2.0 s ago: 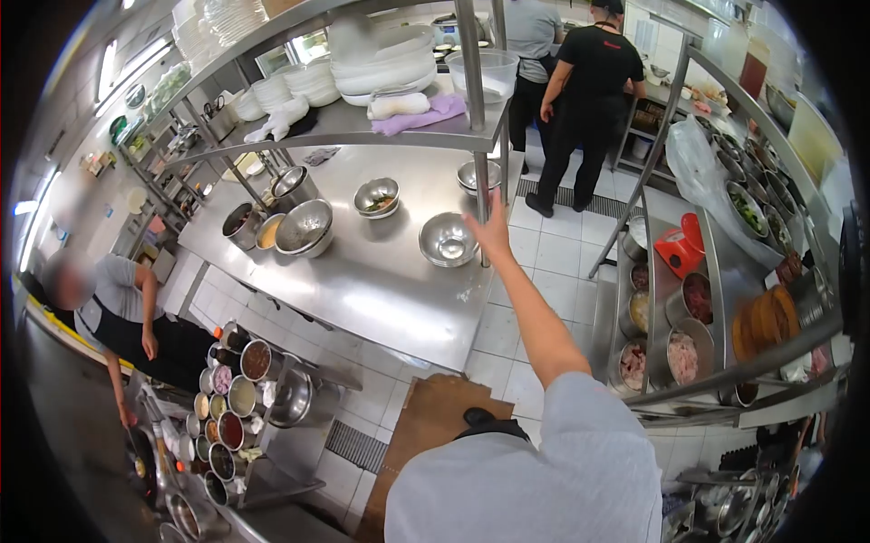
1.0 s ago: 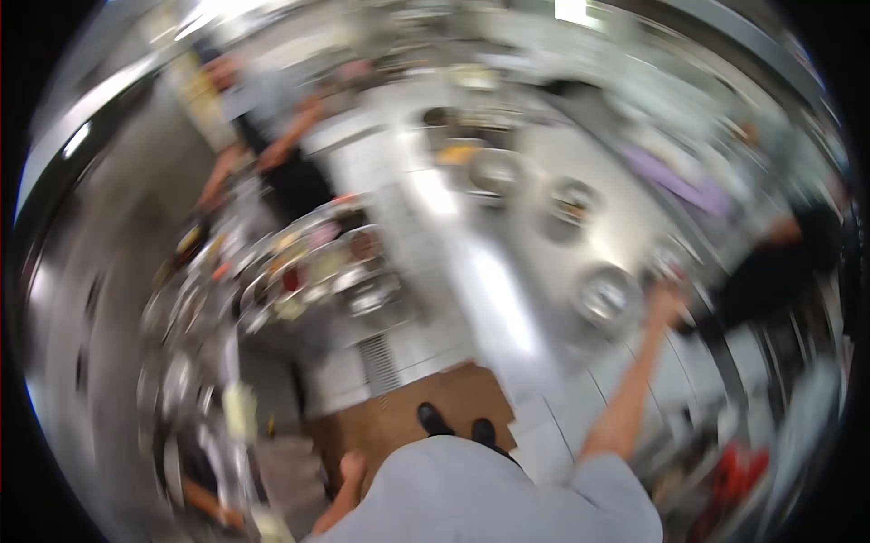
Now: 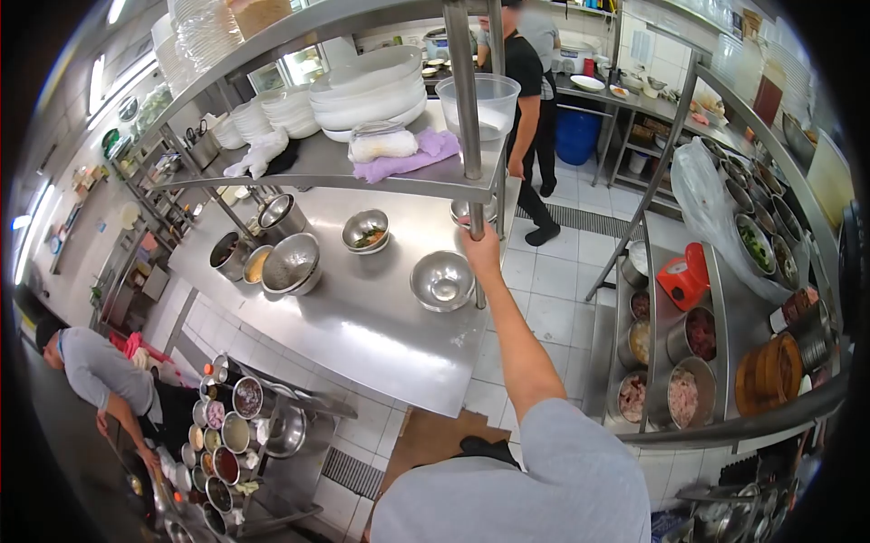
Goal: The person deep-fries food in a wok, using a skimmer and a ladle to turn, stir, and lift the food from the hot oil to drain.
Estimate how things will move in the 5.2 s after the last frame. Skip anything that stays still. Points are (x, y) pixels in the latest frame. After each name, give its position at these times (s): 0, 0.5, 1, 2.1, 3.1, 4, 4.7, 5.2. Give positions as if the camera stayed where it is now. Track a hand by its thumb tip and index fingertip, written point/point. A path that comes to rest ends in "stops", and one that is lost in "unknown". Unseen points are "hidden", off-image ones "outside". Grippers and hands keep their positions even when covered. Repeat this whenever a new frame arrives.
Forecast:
left hand: (377, 510)/(373, 508) (369, 528)/(366, 528) (383, 535)/(386, 536) (380, 525)/(385, 528) outside outside outside outside
right hand: (465, 226)/(465, 216) (461, 225)/(463, 218) (461, 226)/(463, 218) (465, 226)/(474, 221) (421, 501)/(405, 498) (406, 531)/(403, 525) outside outside

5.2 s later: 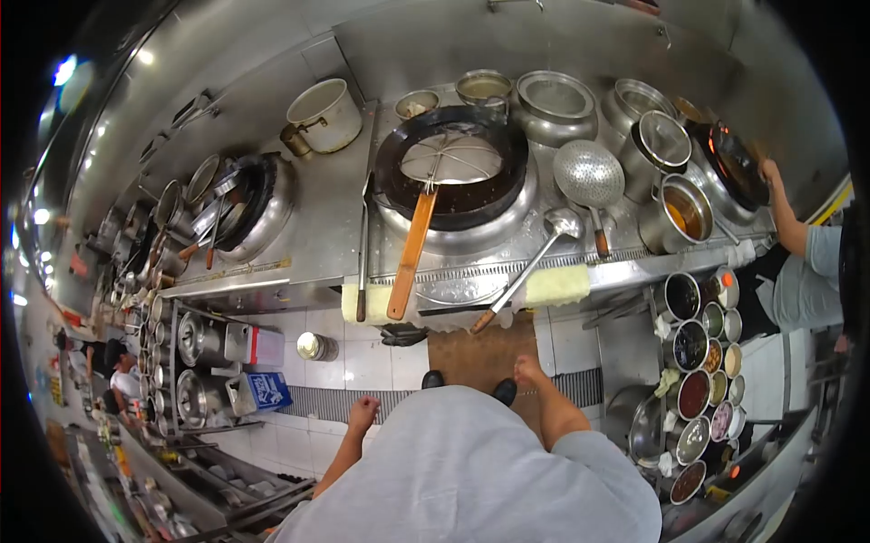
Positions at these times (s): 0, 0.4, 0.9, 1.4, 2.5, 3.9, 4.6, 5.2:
mesh skimmer with wooden handle: (443, 170) (443, 170) (447, 169) (425, 129) (430, 144) (411, 156) (426, 164) (437, 166)
long steel ladle: (533, 263) (533, 263) (533, 263) (533, 263) (571, 223) (473, 196) (479, 171) (495, 212)
large golden fried food piece: hidden hidden hidden (425, 160) (445, 174) (411, 169) (406, 172) (467, 143)
left hand: (376, 398)/(377, 400) (356, 339)/(356, 342) (406, 290)/(391, 254) (355, 238)/(353, 208) (392, 256)/(393, 231) (368, 258)/(372, 238) (372, 264)/(383, 245) (379, 252)/(393, 238)
right hand: (516, 366)/(514, 357) (519, 390)/(520, 382) (508, 404)/(511, 395) (509, 310)/(501, 311) (528, 331)/(536, 324) (468, 279)/(477, 276) (469, 258)/(481, 233) (492, 296)/(477, 278)

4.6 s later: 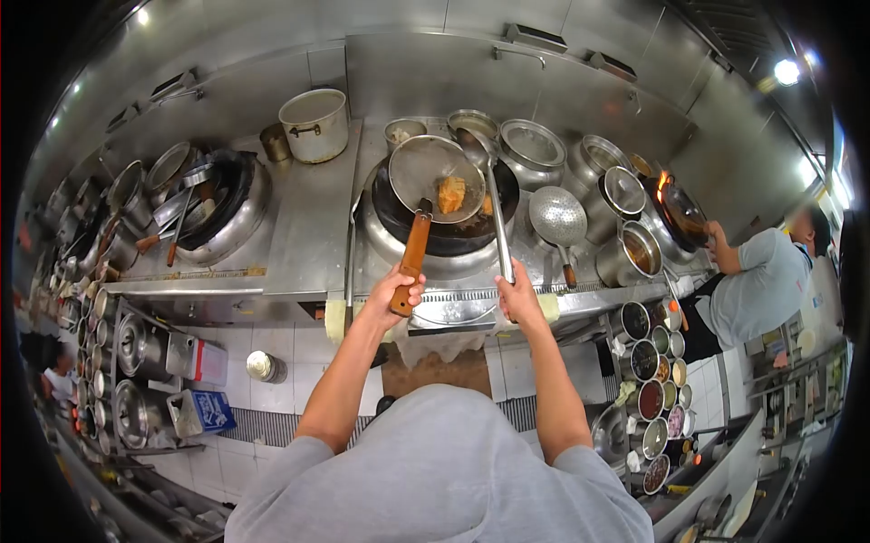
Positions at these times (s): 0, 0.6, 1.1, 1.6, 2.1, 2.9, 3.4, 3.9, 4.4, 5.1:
mesh skimmer with wooden handle: (432, 190) (440, 194) (437, 197) (437, 197) (437, 197) (437, 197) (437, 197) (438, 195) (487, 170) (476, 175)
long steel ladle: (495, 204) (520, 239) (696, 467) outside outside (530, 308) (505, 306) (487, 323) stops
large golden fried food piece: (451, 194) (517, 180) (741, 430) outside hidden hidden hidden hidden hidden hidden
batch of fried chicken wings: (484, 206) (484, 206) (484, 206) (484, 206) (484, 206) (484, 206) (484, 206) (484, 206) (484, 206) (406, 194)
left hand: (411, 276)/(417, 259) (413, 265)/(423, 254) (410, 290)/(428, 289) (433, 415)/(432, 409) (392, 437)/(390, 432) (347, 427)/(348, 424) (334, 436)/(334, 431) (348, 511)/(345, 505) (324, 488)/(323, 482) (313, 467)/(311, 462)
right hand: (497, 277)/(505, 257) (530, 308)/(518, 293) (645, 499)/(656, 485) outside outside (511, 353)/(532, 339) (467, 348)/(480, 334) (436, 252)/(412, 257) (491, 271)/(493, 249) (432, 257)/(445, 244)

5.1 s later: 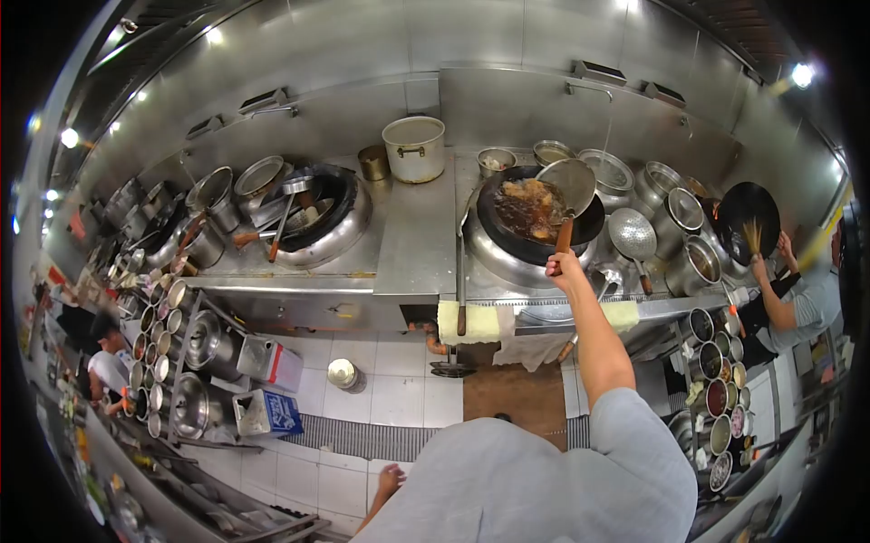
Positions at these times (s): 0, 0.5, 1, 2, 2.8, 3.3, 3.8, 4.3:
mesh skimmer with wooden handle: (567, 195) (549, 204) (541, 201) (547, 194) (562, 200) (547, 192) (557, 189) (591, 187)
batch of fried chicken wings: (531, 201) (528, 205) (520, 211) (526, 224) (538, 217) (527, 217) (531, 221) (540, 217)
left hand: (403, 464)/(401, 460) (398, 461)/(400, 460) (395, 447)/(395, 443) (392, 451)/(392, 447) (397, 476)/(396, 472) (394, 468)/(393, 463) (392, 457)/(391, 452) (394, 468)/(392, 464)
right hand: (550, 254)/(559, 245) (588, 279)/(585, 264) (590, 302)/(592, 272) (586, 307)/(593, 275) (571, 261)/(574, 250) (585, 294)/(589, 266) (591, 296)/(597, 267) (588, 269)/(603, 246)

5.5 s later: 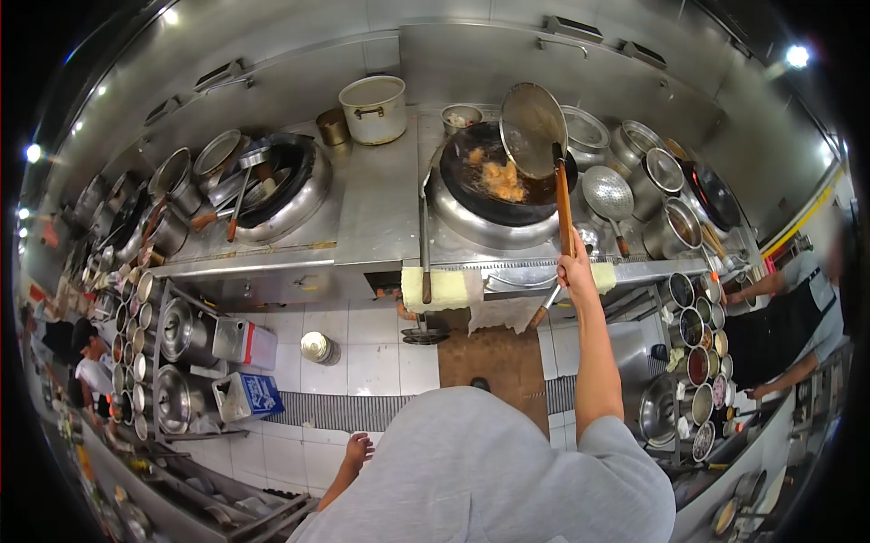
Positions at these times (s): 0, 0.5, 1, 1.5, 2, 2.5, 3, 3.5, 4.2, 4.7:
mesh skimmer with wooden handle: (540, 138) (601, 168) (605, 147) (568, 137) (519, 170) stops
long steel ladle: (556, 291) (556, 291) (556, 291) (556, 291) (556, 291) (575, 266) (589, 187) (541, 178) (642, 151) (679, 169)
left hand: (368, 434)/(366, 429) (374, 435)/(371, 429) (370, 432)/(369, 426) (377, 443)/(375, 441) (377, 440)/(376, 435) (375, 436)/(374, 431) (382, 425)/(381, 420) (386, 449)/(383, 444) (392, 425)/(389, 418) (406, 416)/(401, 410)
right hand: (561, 257)/(572, 226) (588, 254)/(602, 229) (590, 228)/(604, 207) (568, 214)/(575, 200) (539, 206)/(529, 204) (557, 290)/(552, 296) (585, 222)/(587, 216) (554, 183)/(556, 188) (644, 148)/(647, 153) (673, 169)/(674, 171)

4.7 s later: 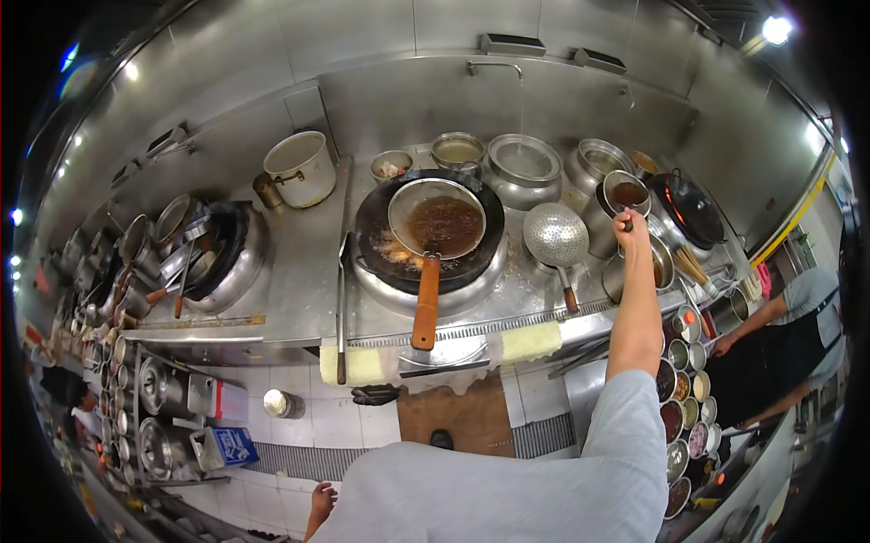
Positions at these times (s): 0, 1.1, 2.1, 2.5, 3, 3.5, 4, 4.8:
long steel ladle: (628, 209) (315, 268) (638, 215) (658, 221) (554, 220) (343, 300) (510, 302) (681, 209)
left hand: (332, 487)/(329, 481) (337, 462)/(341, 459) (356, 457)/(357, 454) (369, 467)/(370, 464) (365, 461)/(367, 457) (358, 468)/(360, 463) (349, 448)/(350, 443) (407, 326)/(435, 325)
right hand: (625, 204)/(626, 208) (456, 290)/(462, 279) (607, 194)/(609, 201) (636, 222)/(639, 222) (571, 267)/(578, 241) (478, 276)/(480, 278) (543, 229)/(543, 237) (653, 250)/(665, 226)

